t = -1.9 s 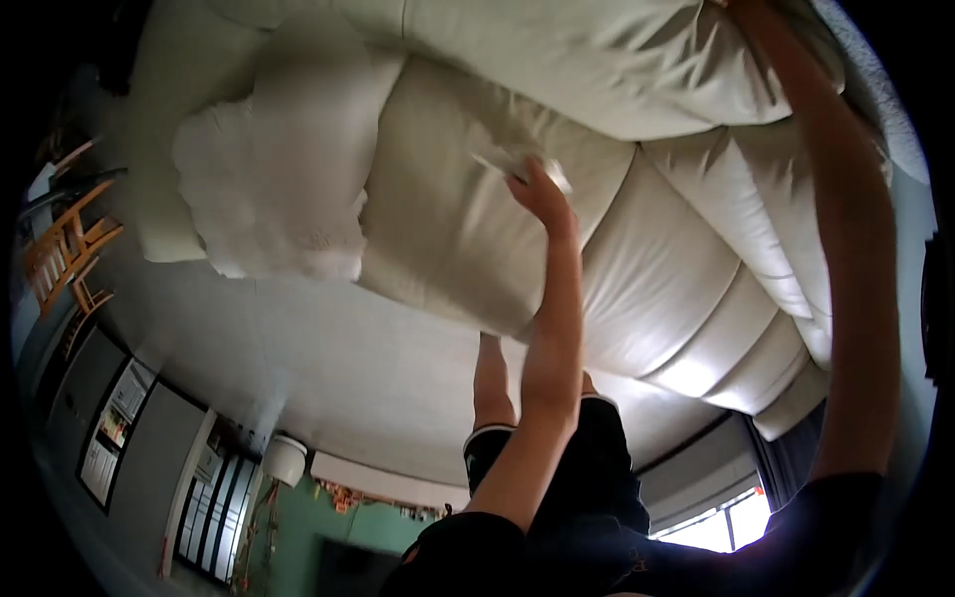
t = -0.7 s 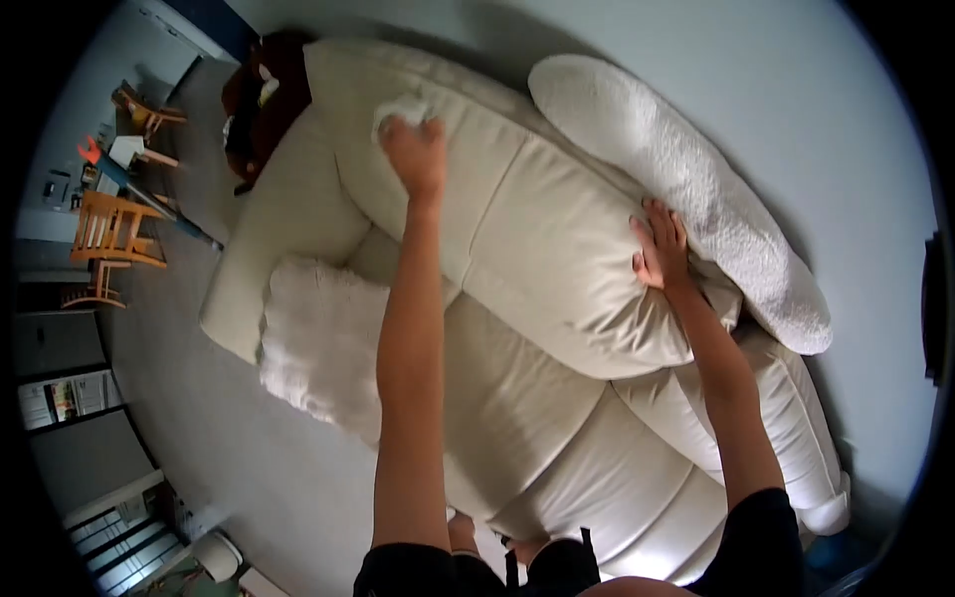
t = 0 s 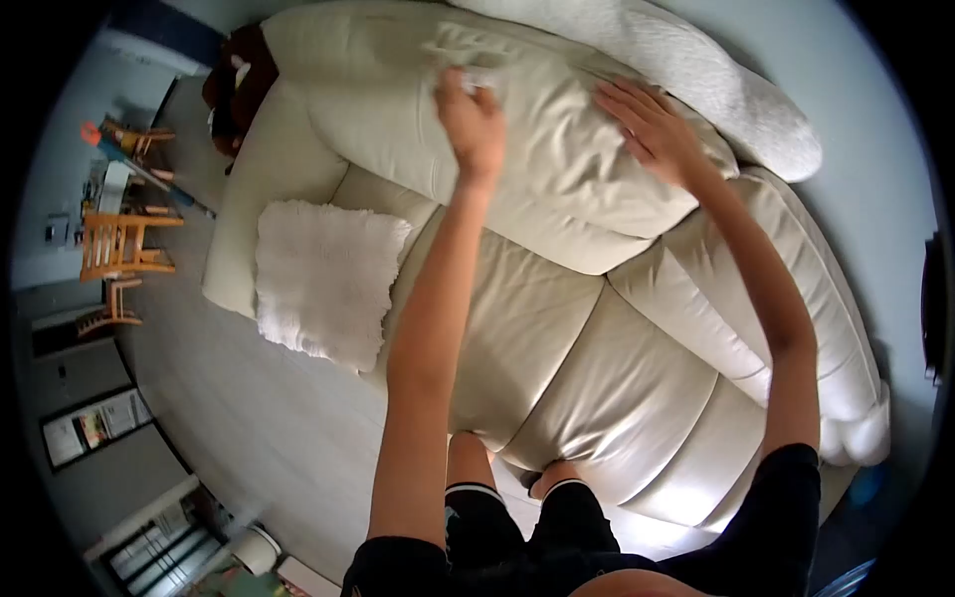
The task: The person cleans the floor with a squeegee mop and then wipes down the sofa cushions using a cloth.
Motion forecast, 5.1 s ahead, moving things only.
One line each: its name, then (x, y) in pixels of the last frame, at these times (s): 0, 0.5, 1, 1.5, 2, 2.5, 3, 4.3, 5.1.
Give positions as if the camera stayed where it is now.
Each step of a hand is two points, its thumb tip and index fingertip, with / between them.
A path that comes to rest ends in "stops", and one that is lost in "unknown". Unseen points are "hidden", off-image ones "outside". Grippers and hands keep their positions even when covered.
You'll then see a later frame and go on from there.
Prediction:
white cleaning cloth: (472, 72) (518, 97) (449, 187) (470, 207) (492, 226) (633, 339) hidden (641, 402) (633, 388)
left hand: (477, 84)/(467, 74) (562, 132)/(554, 114) (523, 198)/(506, 188) (551, 217)/(531, 205) (521, 241)/(516, 232) (635, 360)/(635, 358) unknown
right hand: (625, 128)/(602, 97) (750, 195)/(764, 167) (751, 189)/(764, 162) (753, 196)/(769, 172) (755, 192)/(779, 171) (761, 186)/(772, 164) unknown

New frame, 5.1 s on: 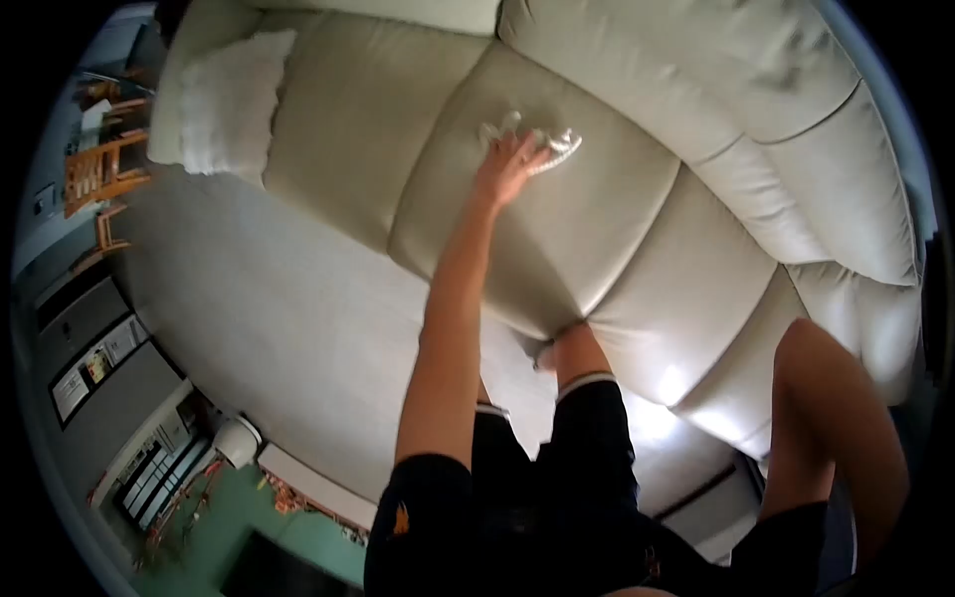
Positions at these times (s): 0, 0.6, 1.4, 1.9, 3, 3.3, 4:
white cleaning cloth: (537, 143) (608, 184) (618, 215) (521, 191) (567, 260) (398, 233) (448, 266)
left hand: (522, 167)/(542, 147) (593, 189)/(611, 183) (597, 214)/(605, 198) (555, 203)/(556, 189) (543, 274)/(548, 255) (431, 250)/(428, 238) (448, 291)/(448, 279)

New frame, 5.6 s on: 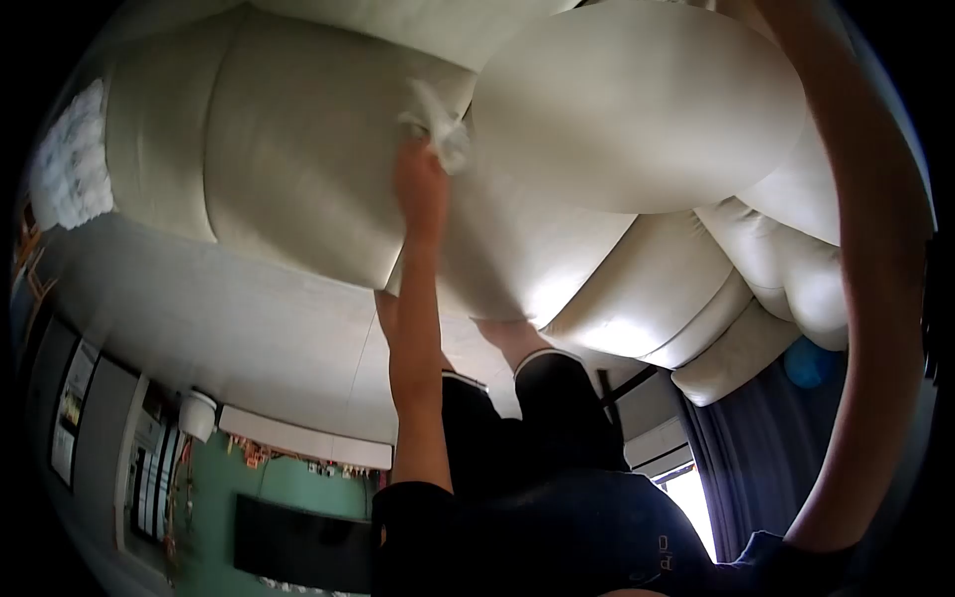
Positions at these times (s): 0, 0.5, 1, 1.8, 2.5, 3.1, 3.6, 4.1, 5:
white cleaning cloth: hidden hidden hidden (495, 204) (412, 280) (516, 343) (466, 322) (456, 350) hidden

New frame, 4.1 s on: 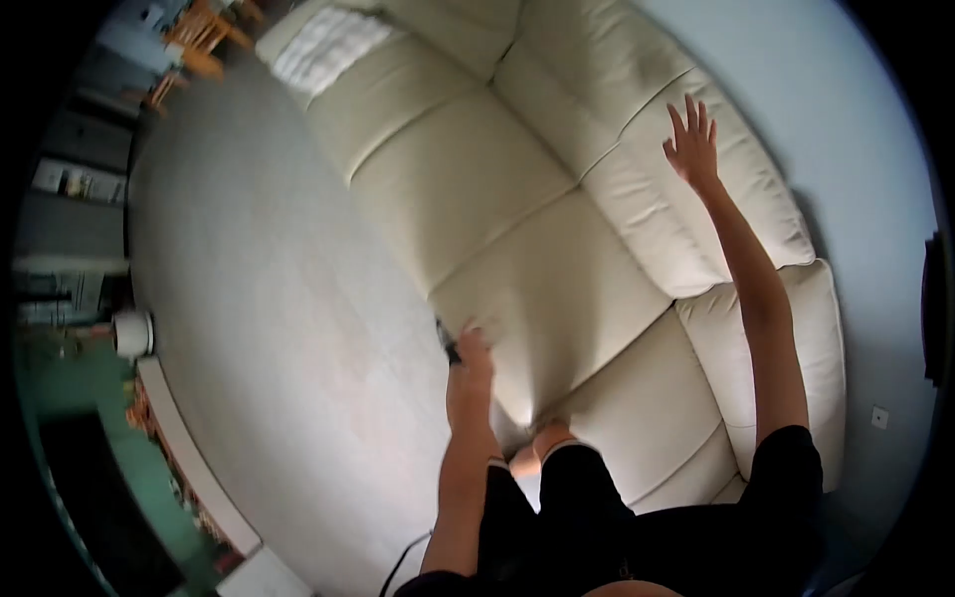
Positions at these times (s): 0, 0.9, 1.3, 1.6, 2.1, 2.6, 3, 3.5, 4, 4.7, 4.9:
white cleaning cloth: (483, 324) outside (625, 89) (524, 30) (622, 163) (524, 70) (625, 226) (498, 57) (605, 229) (556, 175) (650, 286)
left hand: (480, 329)/(479, 315) outside (617, 121)/(622, 96) (526, 38)/(515, 24) (614, 169)/(617, 148) (536, 91)/(535, 78) (615, 229)/(617, 211) (507, 74)/(505, 60) (595, 233)/(596, 213) (567, 186)/(563, 178) (634, 271)/(636, 268)
right hand: (667, 145)/(671, 109) (693, 116)/(706, 89) (691, 108)/(705, 82) (690, 109)/(704, 82) (689, 106)/(702, 82) stops

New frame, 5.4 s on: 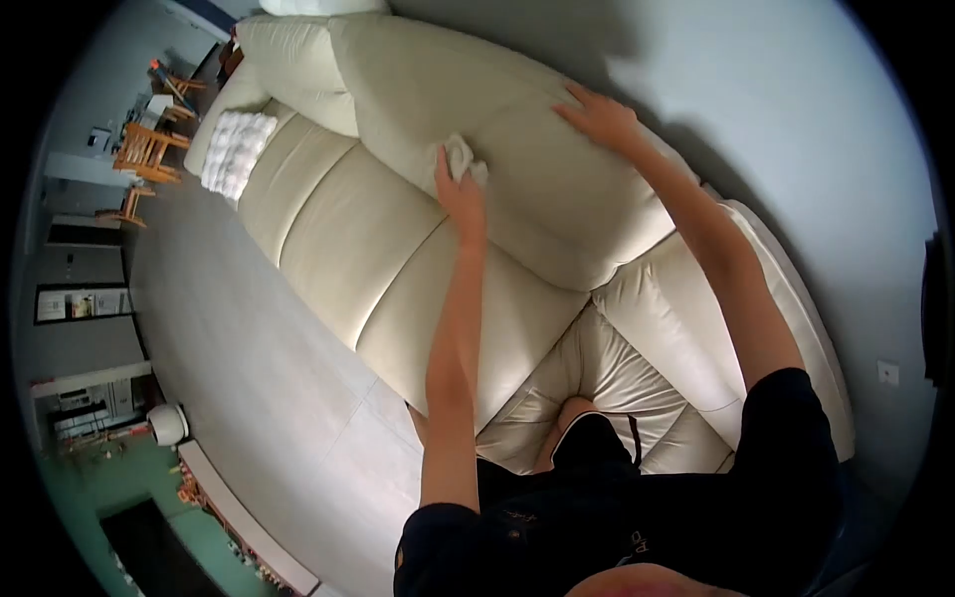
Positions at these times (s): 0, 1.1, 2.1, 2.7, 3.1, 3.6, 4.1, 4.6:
white cleaning cloth: (460, 160) (595, 224) (451, 215) (517, 265) (512, 255) (489, 233) (587, 316) (511, 257)
left hand: (464, 173)/(442, 149) (600, 263)/(596, 225) (483, 224)/(459, 204) (512, 259)/(492, 245) (556, 264)/(543, 243) (504, 237)/(488, 226) (570, 306)/(562, 303) (527, 265)/(515, 256)
right hand: (555, 112)/(570, 88) (617, 131)/(622, 118) (618, 131)/(620, 116) (622, 131)/(622, 116) (626, 127)/(626, 115) (623, 129)/(624, 113) (618, 135)/(622, 114) (632, 131)/(632, 113)

